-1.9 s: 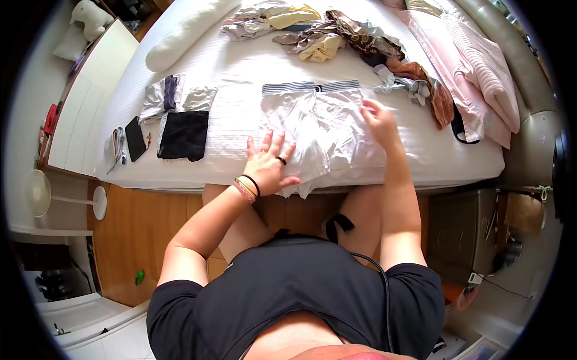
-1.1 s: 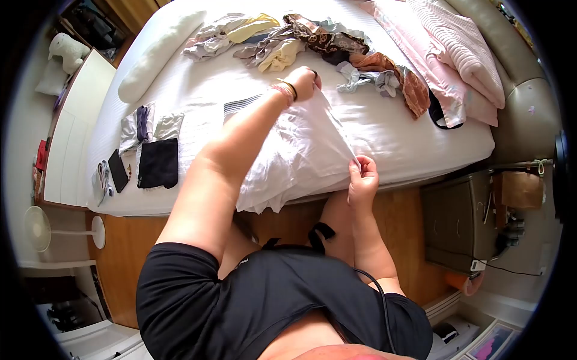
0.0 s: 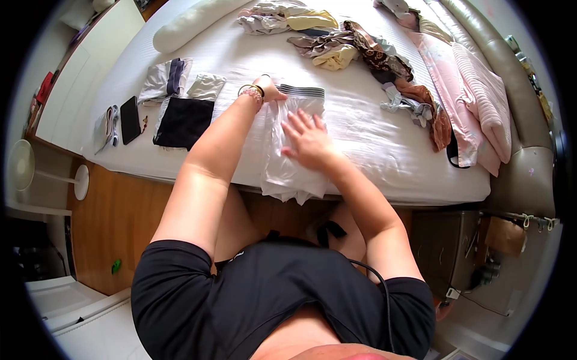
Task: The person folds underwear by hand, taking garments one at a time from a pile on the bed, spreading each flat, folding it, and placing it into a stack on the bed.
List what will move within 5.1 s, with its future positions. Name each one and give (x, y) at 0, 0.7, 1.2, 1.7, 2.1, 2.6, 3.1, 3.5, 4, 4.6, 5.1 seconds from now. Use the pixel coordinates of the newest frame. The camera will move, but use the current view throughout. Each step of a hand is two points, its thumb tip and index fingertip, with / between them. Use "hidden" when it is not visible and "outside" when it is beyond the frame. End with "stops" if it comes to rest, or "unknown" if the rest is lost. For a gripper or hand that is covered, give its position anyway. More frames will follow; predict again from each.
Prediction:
white boxer briefs with striped waistband: (294, 148) (296, 135) (293, 122) (295, 145) (295, 145) (291, 145) (238, 125) (148, 64) (162, 78) stops
yellow boxer briefs: (335, 58) (335, 58) (335, 58) (335, 58) (335, 58) (335, 58) (335, 58) (335, 58) (335, 58) (329, 48) (302, 83)
left hand: (287, 100)/(270, 86) (285, 71)/(286, 69) (275, 86)/(276, 78) (279, 136)/(283, 129) (298, 140)/(289, 112) (278, 125)/(278, 123) (222, 113)/(239, 104) (142, 73)/(150, 65) (147, 93)/(154, 89) (261, 149)/(261, 135) (292, 95)/(268, 58)
right hand: (282, 149)/(285, 119) (324, 90)/(325, 91) (329, 100)/(327, 95) (331, 123)/(327, 110) (297, 127)/(309, 108) (319, 131)/(322, 120) (305, 125)/(303, 116) (315, 124)/(310, 118) (315, 122)/(310, 116) (342, 39)/(339, 37) (350, 56)/(337, 34)

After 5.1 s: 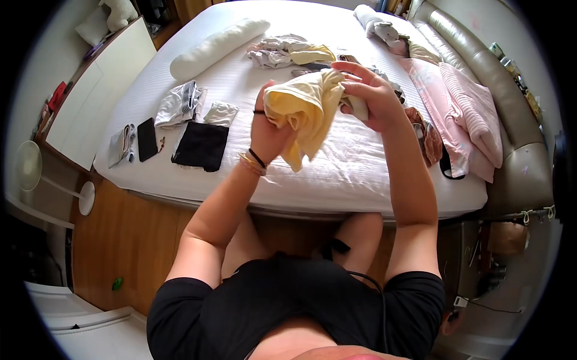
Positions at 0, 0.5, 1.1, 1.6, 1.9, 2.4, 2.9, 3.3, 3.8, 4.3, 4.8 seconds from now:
yellow boxer briefs: (307, 110) (288, 153) (283, 153) (332, 232) (358, 192) (333, 155) (314, 146) (288, 145) (345, 174) (312, 193) (329, 127)
left hand: (300, 119)/(280, 89) (254, 141)/(240, 134) (265, 201)/(266, 197) (327, 214)/(345, 203) (304, 163)/(309, 150) (225, 125)/(227, 120) (213, 89)/(209, 86) (320, 82)/(298, 73) (335, 127)/(336, 127) (334, 167)/(324, 154) (231, 108)/(229, 107)
right hand: (343, 85)/(334, 69) (364, 135)/(363, 133) (288, 192)/(287, 202) (357, 230)/(351, 216) (424, 159)/(418, 154) (418, 144)/(406, 127) (410, 166)/(384, 132) (343, 123)/(337, 87) (395, 93)/(373, 82) (356, 170)/(353, 154) (420, 126)/(419, 124)

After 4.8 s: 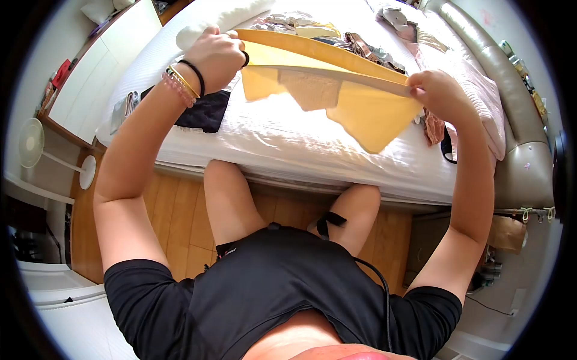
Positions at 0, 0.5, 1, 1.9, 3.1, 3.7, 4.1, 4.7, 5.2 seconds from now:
yellow boxer briefs: (326, 85) (327, 87) (351, 9) (317, 130) (294, 129) (329, 129) (331, 135) (331, 135) (332, 140)
left hand: (232, 64)/(230, 64) (228, 54)/(223, 51) outside (210, 66)/(216, 43) (235, 136)/(235, 139) (337, 149)/(336, 144) (320, 135)/(318, 110) (315, 106)/(311, 92) (350, 105)/(359, 91)
right hand: (418, 91)/(417, 90) (423, 79)/(420, 75) (483, 32)/(481, 29) (424, 111)/(425, 96) (277, 74)/(273, 72) (336, 96)/(333, 93) (330, 95)/(335, 83) (368, 145)/(379, 137) (372, 155)/(373, 156)

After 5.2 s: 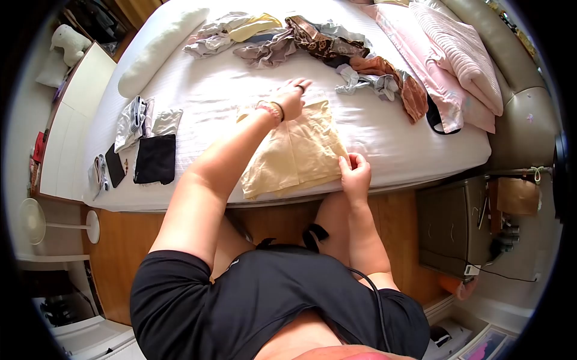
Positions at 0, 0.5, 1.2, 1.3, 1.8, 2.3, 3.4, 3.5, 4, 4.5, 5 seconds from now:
yellow boxer briefs: (293, 151) (269, 150) (260, 156) (259, 153) (259, 153) (255, 164) (270, 149) (276, 148) (278, 149) (271, 149) (256, 158)
left hand: (303, 105)/(310, 85) (275, 92)/(281, 89) (264, 141)/(260, 123) (268, 160)/(259, 133) (241, 204)/(248, 175) (236, 197)/(245, 187) (263, 155)/(264, 135) (269, 158)/(272, 138) (269, 158)/(272, 137) (270, 154)/(267, 128) (266, 152)/(267, 127)
right hand: (340, 158)/(344, 157) (292, 171)/(293, 162) (259, 133)/(264, 111) (260, 137)/(262, 113) (297, 208)/(282, 189) (294, 186)/(279, 179) (285, 134)/(287, 132) (286, 132)/(290, 132) (285, 135)/(290, 132) (280, 135)/(290, 123) (255, 151)/(267, 123)

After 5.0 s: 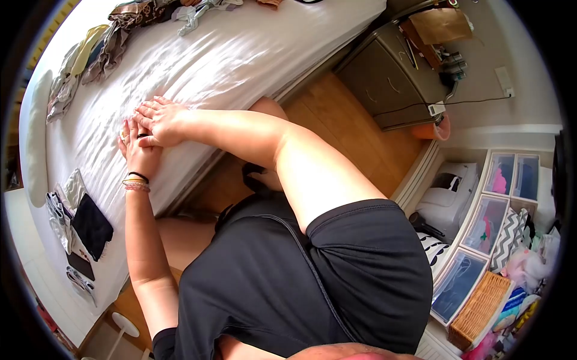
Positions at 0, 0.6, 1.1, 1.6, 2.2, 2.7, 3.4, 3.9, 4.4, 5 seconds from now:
yellow boxer briefs: (132, 128) (132, 128) (132, 128) (132, 128) (132, 128) (133, 158) (59, 265) (79, 291) stops
taupe briefs: (105, 59) (105, 59) (105, 59) (105, 59) (105, 59) (105, 59) (105, 59) (105, 59) (105, 59) (95, 65)
left hand: (156, 137)/(140, 116) (345, 186)/(365, 167) (387, 215)/(390, 205) (193, 146)/(192, 149) (210, 206)/(210, 199) (128, 153)/(123, 156) (65, 264)/(62, 250) (85, 291)/(83, 288) (72, 283)/(66, 286) (62, 279)/(59, 284)
right hand: (140, 146)/(136, 114) (148, 146)/(138, 121) (155, 140)/(140, 123) (150, 138)/(137, 118) (144, 146)/(137, 114) (149, 126)/(157, 101) (131, 139)/(128, 138) (128, 134)/(126, 135) (123, 143)/(123, 143) (97, 70)/(99, 63)

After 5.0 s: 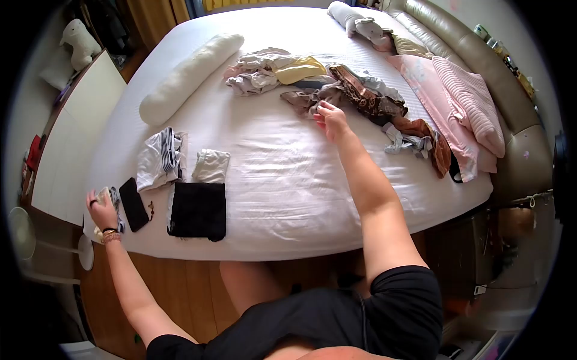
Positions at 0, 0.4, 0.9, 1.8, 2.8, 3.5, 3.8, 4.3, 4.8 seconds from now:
taupe briefs: (311, 99) (317, 219) (314, 242) (339, 150) (309, 193) (310, 196) (315, 200) (315, 193) (315, 215)
left hand: (103, 191)/(94, 188) (295, 228)/(288, 203) (288, 247)/(285, 242) (222, 196)/(224, 188) (313, 233)/(301, 234) (313, 239)/(314, 228) (318, 230)/(316, 227) (315, 195)/(319, 206) (309, 264)/(299, 262)
right hand: (317, 109)/(317, 103) (357, 241)/(349, 232) (309, 233)/(300, 222) (425, 162)/(430, 159) (328, 232)/(332, 229) (327, 239)/(327, 227) (338, 223)/(340, 217) (319, 195)/(314, 197) (343, 229)/(346, 228)

